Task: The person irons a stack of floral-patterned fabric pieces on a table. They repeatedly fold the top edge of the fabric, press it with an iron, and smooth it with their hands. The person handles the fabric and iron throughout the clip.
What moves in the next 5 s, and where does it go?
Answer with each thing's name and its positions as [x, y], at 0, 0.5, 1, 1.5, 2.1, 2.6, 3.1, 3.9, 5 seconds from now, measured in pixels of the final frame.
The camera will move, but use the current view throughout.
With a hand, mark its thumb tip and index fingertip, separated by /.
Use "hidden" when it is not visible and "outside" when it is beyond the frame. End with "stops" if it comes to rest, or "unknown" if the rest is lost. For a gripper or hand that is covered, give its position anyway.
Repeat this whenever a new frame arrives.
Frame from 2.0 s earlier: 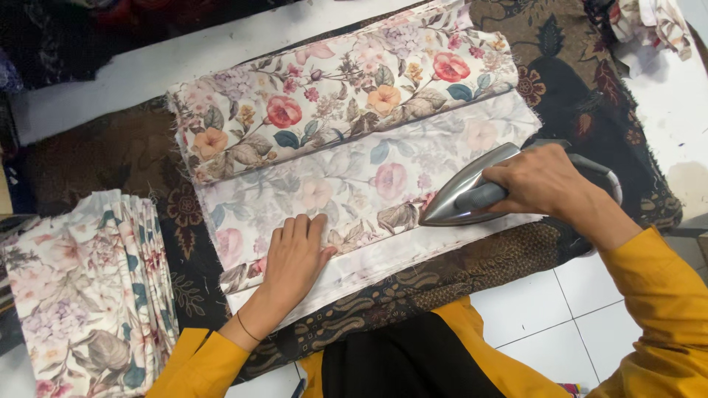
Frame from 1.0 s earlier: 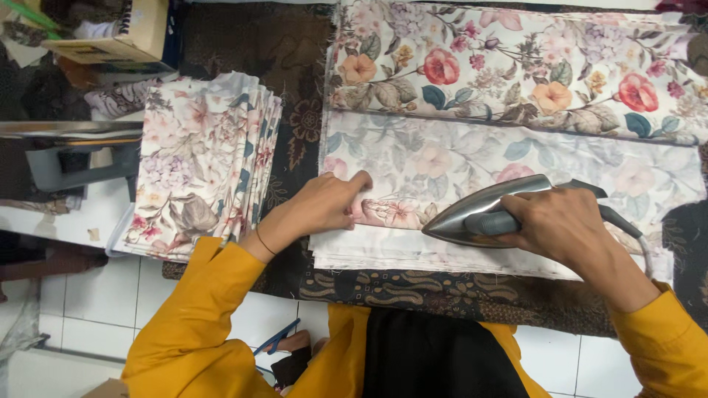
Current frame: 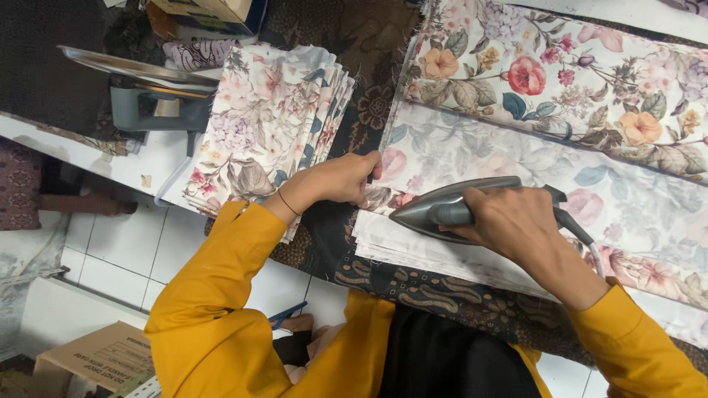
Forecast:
grey steel clothes iron: [467, 211] [436, 201] [442, 202] [555, 217] outside outside outside outside outside
floral fabric piece: [548, 188] [550, 186] [550, 186] [550, 186] [550, 186] [550, 186] [550, 186] [602, 132] [589, 97]
left hand: [364, 205]/[373, 174] [348, 173]/[368, 159] [364, 192]/[372, 182] [389, 207]/[384, 190] [377, 208]/[372, 189] [372, 208]/[377, 193] [366, 199]/[376, 189] [436, 54]/[433, 54] outside
right hand: [448, 229]/[476, 207] [412, 219]/[444, 197] [416, 218]/[444, 198] [510, 234]/[540, 216] [641, 267]/[666, 257] outside outside outside outside

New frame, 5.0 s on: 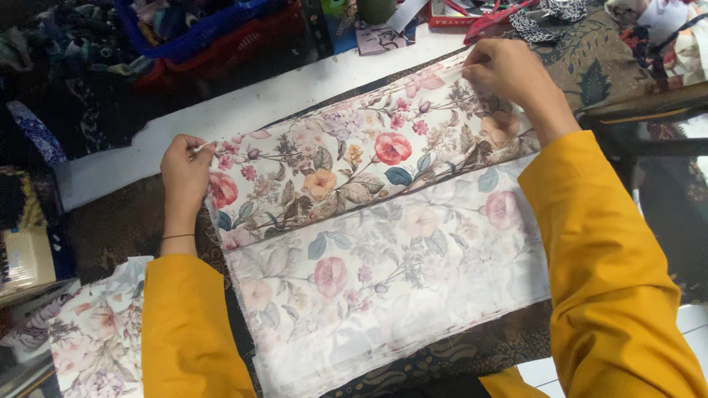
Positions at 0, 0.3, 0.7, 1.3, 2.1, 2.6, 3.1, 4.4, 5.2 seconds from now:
floral fabric piece: [365, 157] [367, 159] [377, 154] [372, 148] [388, 170] [371, 152] [373, 159] [377, 154] [382, 148]
left hand: [211, 146]/[203, 145] [231, 151]/[218, 123] [317, 163]/[308, 125] [285, 132]/[281, 125] [243, 198]/[244, 198] [226, 159]/[223, 151] [215, 166]/[217, 167] [341, 163]/[335, 120] [368, 162]/[364, 117]
right hand: [468, 71]/[472, 62] [479, 77]/[487, 57] [450, 183]/[453, 140] [470, 84]/[472, 73] [522, 87]/[511, 74] [477, 63]/[484, 49] [495, 74]/[495, 64] [412, 134]/[416, 98] [507, 166]/[508, 154]

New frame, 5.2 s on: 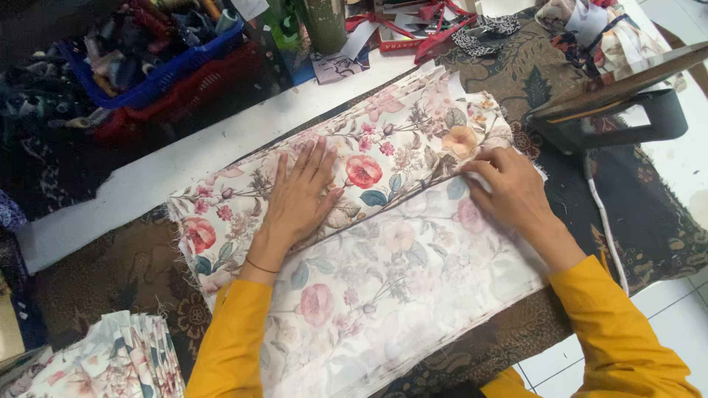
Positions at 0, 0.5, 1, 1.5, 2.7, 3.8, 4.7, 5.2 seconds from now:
floral fabric piece: [348, 177] [349, 176] [346, 181] [345, 182] [331, 176] stops
left hand: [337, 192]/[328, 150] [341, 192]/[332, 151] [298, 156]/[293, 150] [294, 149]/[287, 143] [410, 347]/[402, 345] [429, 364]/[419, 358] [264, 397]/[249, 369] [310, 358]/[298, 336]
right hand: [468, 181]/[468, 169] [484, 155]/[472, 143] [422, 100]/[422, 92] [411, 100]/[415, 88] [482, 337]/[476, 308] [483, 328]/[477, 317] [529, 253]/[527, 242] [522, 252]/[528, 243]

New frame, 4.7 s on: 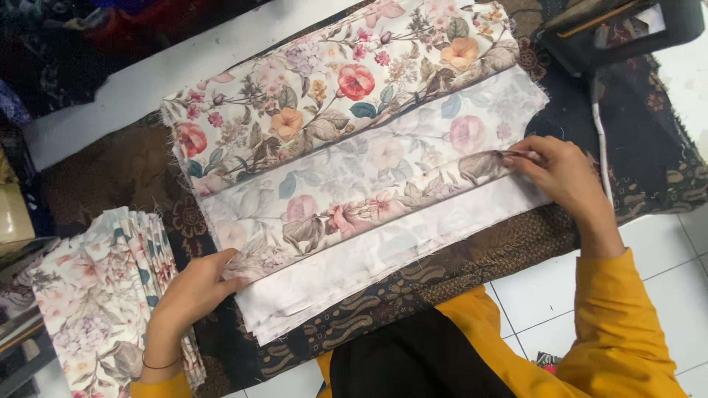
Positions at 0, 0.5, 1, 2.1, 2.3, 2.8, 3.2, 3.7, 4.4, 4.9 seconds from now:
left hand: [249, 279]/[238, 258] [292, 249]/[283, 233] [415, 209]/[410, 163] [444, 211]/[443, 176] [400, 211]/[388, 180] [284, 267]/[287, 250] [234, 294]/[230, 271] [231, 299]/[223, 278] [234, 305]/[222, 284] [246, 286]/[257, 238]
right hand: [511, 163]/[511, 153] [503, 160]/[511, 153] [513, 153]/[523, 143] [453, 211]/[457, 168] [449, 223]/[451, 174] [432, 227]/[428, 180] [436, 218]/[437, 178] [440, 215]/[443, 180] [446, 214]/[449, 178] [441, 219]/[441, 179]

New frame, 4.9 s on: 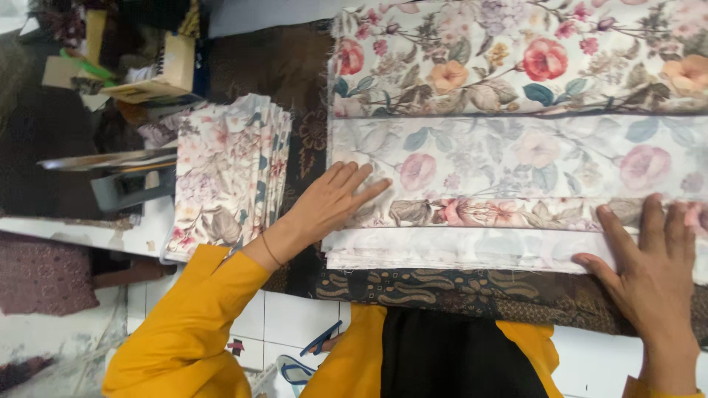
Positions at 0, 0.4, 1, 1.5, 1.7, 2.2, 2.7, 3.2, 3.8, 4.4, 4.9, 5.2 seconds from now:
grey steel clothes iron: outside outside outside outside outside outside outside outside [653, 227] [616, 213] [608, 210] [551, 212]
floral fabric piece: [514, 174] [504, 175] [499, 171] [498, 168] [498, 168] [498, 168] [498, 168] [498, 168] [498, 168] [495, 170] [490, 168] [490, 164]
left hand: [349, 219]/[382, 183] [379, 240]/[427, 232] [470, 228]/[489, 222] [533, 230]/[562, 228] [544, 221]/[595, 222] [543, 224]/[621, 230] [540, 231]/[622, 232] [547, 227]/[614, 226] [491, 220]/[495, 183] [408, 226]/[421, 190] [386, 229]/[392, 191] [385, 227]/[389, 187]
right hand: [578, 257]/[606, 217] [580, 262]/[606, 214] [591, 270]/[623, 220] [596, 275]/[636, 223] [596, 276]/[640, 225] [624, 272]/[667, 230] outside outside [623, 246]/[661, 226] [594, 240]/[621, 210] [585, 237]/[610, 205] [524, 236]/[545, 206]

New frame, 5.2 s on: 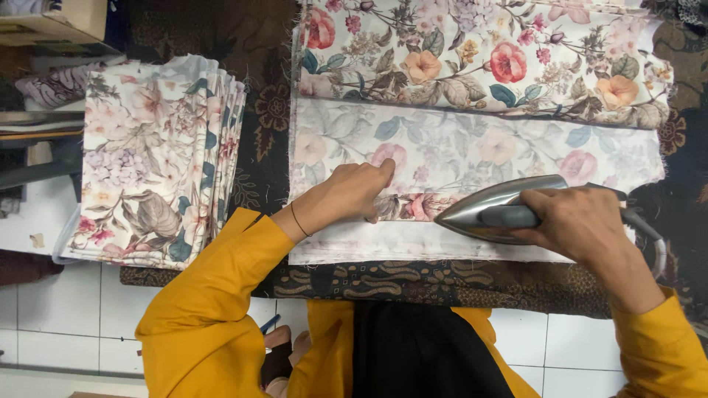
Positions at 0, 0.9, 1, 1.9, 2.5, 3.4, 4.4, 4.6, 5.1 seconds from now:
grey steel clothes iron: [520, 213] [479, 212] [479, 212] [418, 205] [364, 197] [447, 193] [623, 223] [620, 222] outside
left hand: [372, 220]/[380, 178] [302, 219]/[309, 182] [300, 219]/[307, 183] [298, 220]/[305, 186] [265, 198]/[280, 175] [350, 203]/[348, 172] [368, 218]/[367, 195] [354, 224]/[356, 213] [333, 229]/[338, 225]
right hand: [509, 236]/[530, 209] [464, 235]/[490, 212] [465, 236]/[490, 213] [394, 226]/[419, 202] [335, 221]/[360, 194] [427, 217]/[449, 191] [598, 236]/[631, 223] [597, 232]/[634, 222] outside

